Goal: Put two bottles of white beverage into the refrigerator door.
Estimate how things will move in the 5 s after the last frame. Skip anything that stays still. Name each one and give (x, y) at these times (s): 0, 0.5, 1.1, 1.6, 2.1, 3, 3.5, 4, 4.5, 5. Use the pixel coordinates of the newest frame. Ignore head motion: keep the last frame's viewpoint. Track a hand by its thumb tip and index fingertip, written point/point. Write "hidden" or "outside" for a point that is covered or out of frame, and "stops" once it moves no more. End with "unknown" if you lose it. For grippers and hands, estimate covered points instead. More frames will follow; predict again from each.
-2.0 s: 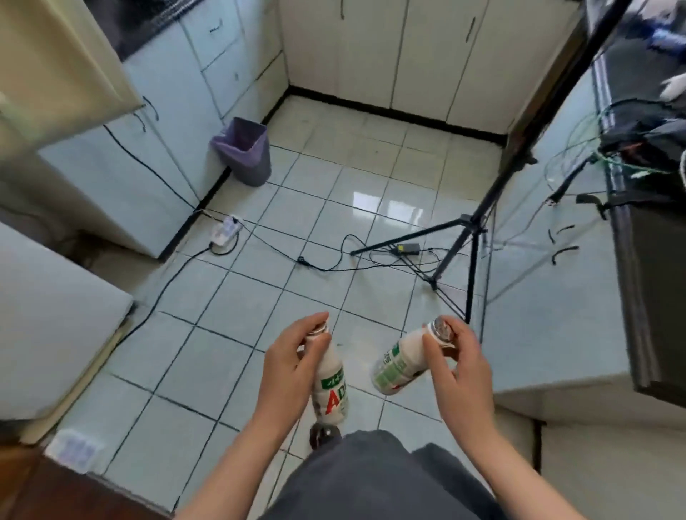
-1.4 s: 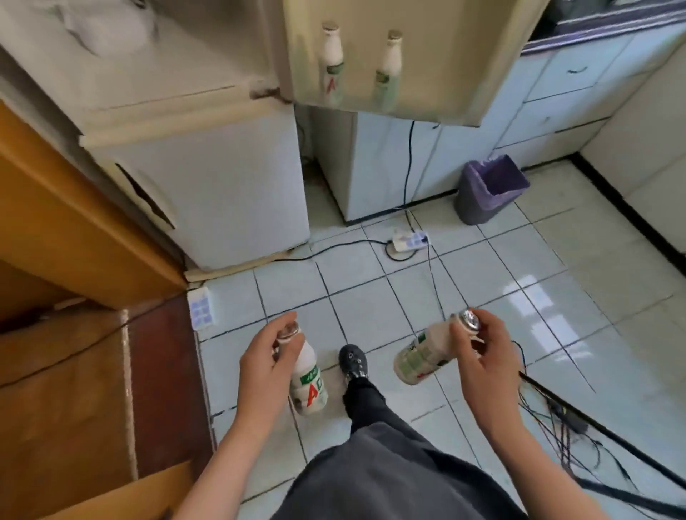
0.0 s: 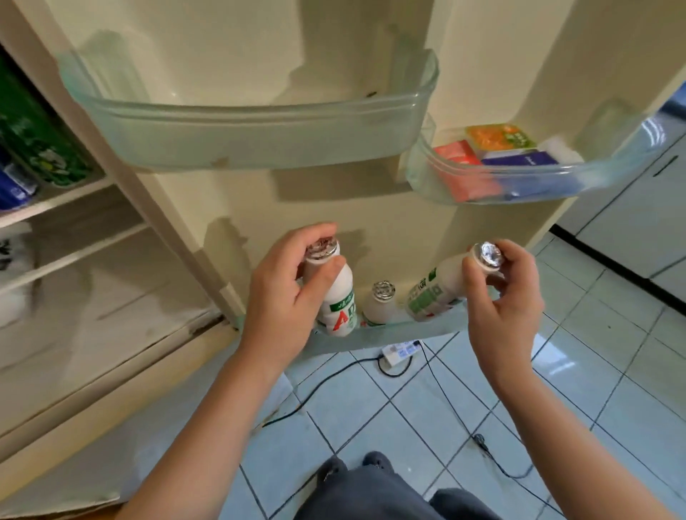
white AD drink bottle: (333, 289) (351, 291) (348, 304) stops
white AD drink bottle: (448, 283) (427, 289) (421, 298) stops
left hand: (336, 256)/(337, 224) (362, 274)/(358, 253) (359, 293)/(355, 270) (383, 335)/(390, 325) outside/(404, 515) outside unknown
right hand: (473, 261)/(487, 244) (429, 272)/(439, 252) (416, 294)/(427, 271) (473, 351)/(484, 337) outside unknown

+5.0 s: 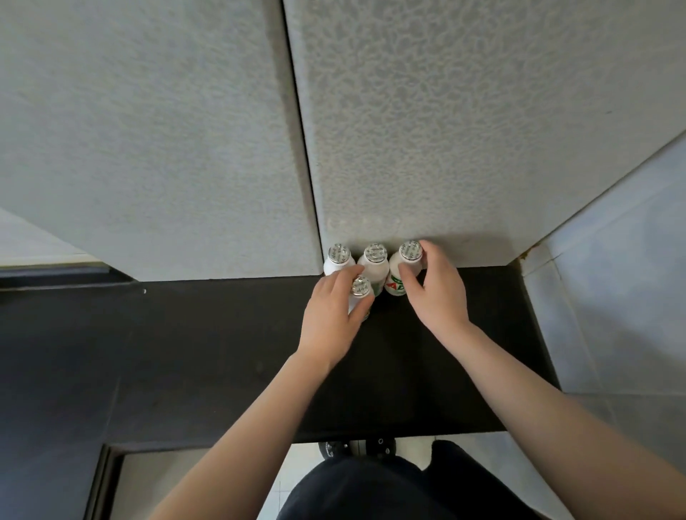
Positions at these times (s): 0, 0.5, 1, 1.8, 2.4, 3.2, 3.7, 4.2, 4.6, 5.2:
white AD drink bottle: (360, 295) (320, 349) outside outside hidden hidden hidden hidden hidden hidden
white AD drink bottle: (403, 268) (407, 292) (329, 413) outside hidden hidden hidden hidden hidden hidden
left hand: (369, 293)/(361, 266) (308, 336)/(296, 305) outside outside unknown
right hand: (402, 264)/(415, 241) (408, 288)/(417, 270) (327, 421)/(324, 387) outside unknown

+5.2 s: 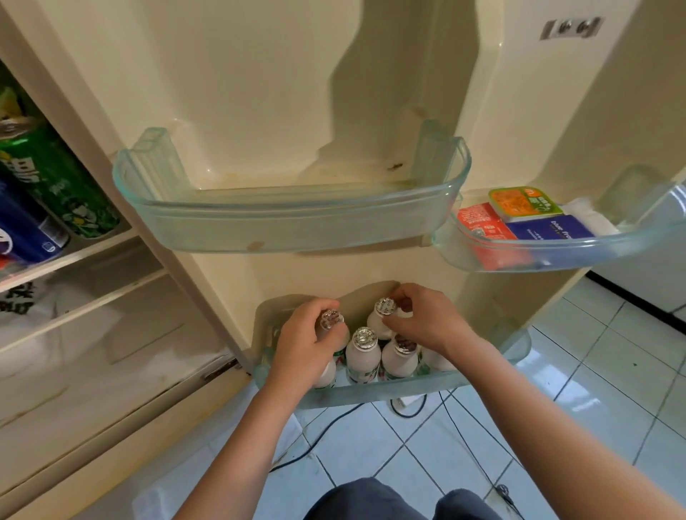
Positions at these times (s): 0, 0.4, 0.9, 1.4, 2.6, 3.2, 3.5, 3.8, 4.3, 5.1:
left hand: (340, 323)/(341, 304) (358, 350)/(362, 338) outside outside unknown
right hand: (385, 316)/(390, 294) (474, 357)/(468, 346) outside outside unknown

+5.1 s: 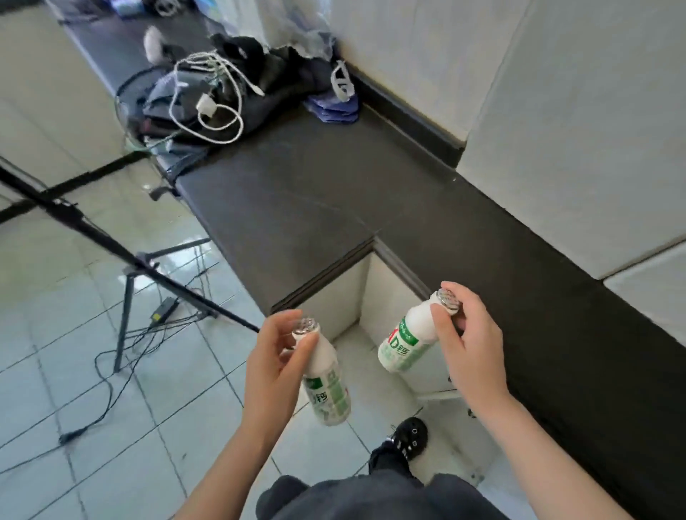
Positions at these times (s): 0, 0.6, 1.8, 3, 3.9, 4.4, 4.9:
white AD drink bottle: (323, 374) outside hidden hidden hidden hidden hidden
white AD drink bottle: (416, 332) outside hidden hidden hidden hidden hidden
left hand: (312, 335)/(310, 320) outside unknown
right hand: (434, 304)/(437, 286) outside unknown

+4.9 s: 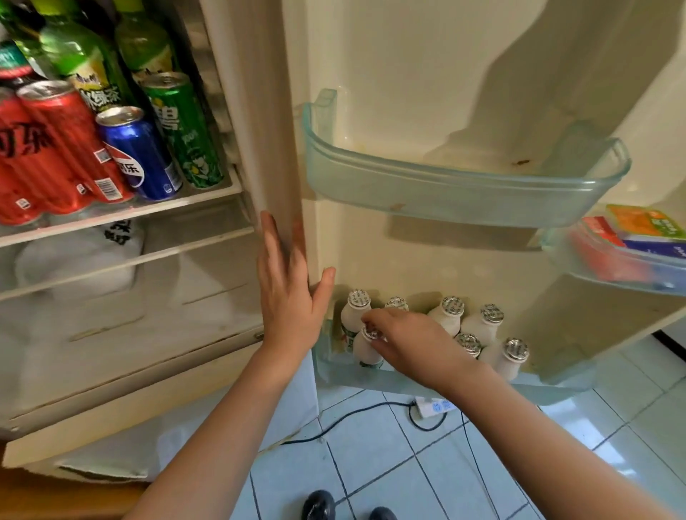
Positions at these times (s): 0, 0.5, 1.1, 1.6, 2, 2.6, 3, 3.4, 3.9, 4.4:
white AD drink bottle: (396, 308) (396, 308) (396, 308) (396, 308) (396, 308) (396, 308) (383, 331) (380, 345) stops
white AD drink bottle: (368, 346) (345, 343) stops
left hand: (330, 264)/(296, 217) (331, 264)/(308, 229) (329, 262)/(304, 223) (329, 262)/(306, 224) (331, 263)/(306, 223) (329, 262)/(307, 225) (329, 264)/(305, 225) (328, 262)/(306, 227) (327, 263)/(301, 226) (326, 263)/(300, 229)
right hand: (370, 332)/(361, 313) (337, 333)/(340, 310) (342, 324)/(345, 297) (347, 299)/(354, 277) (346, 295)/(347, 277) (361, 303)/(368, 281) (379, 315)/(391, 295) (368, 332)/(388, 317) (366, 338)/(390, 321) (416, 341)/(406, 315)

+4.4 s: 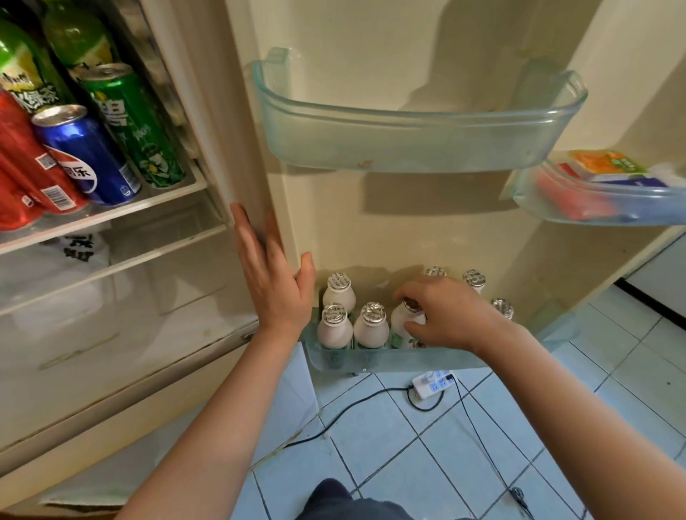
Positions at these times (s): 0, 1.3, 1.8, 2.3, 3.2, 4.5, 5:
white AD drink bottle: (406, 325) (371, 289) stops
white AD drink bottle: (434, 273) (434, 273) (434, 273) (434, 273) (434, 273) (424, 296) (408, 290)
white AD drink bottle: (445, 317) (445, 317) (445, 317) (446, 325) (410, 328) stops
right hand: (404, 315)/(391, 291) (355, 284)/(369, 270) (399, 258)/(398, 256) (442, 294)/(446, 288) (397, 313)/(399, 296) (417, 274)/(426, 258) (399, 284)/(399, 262)

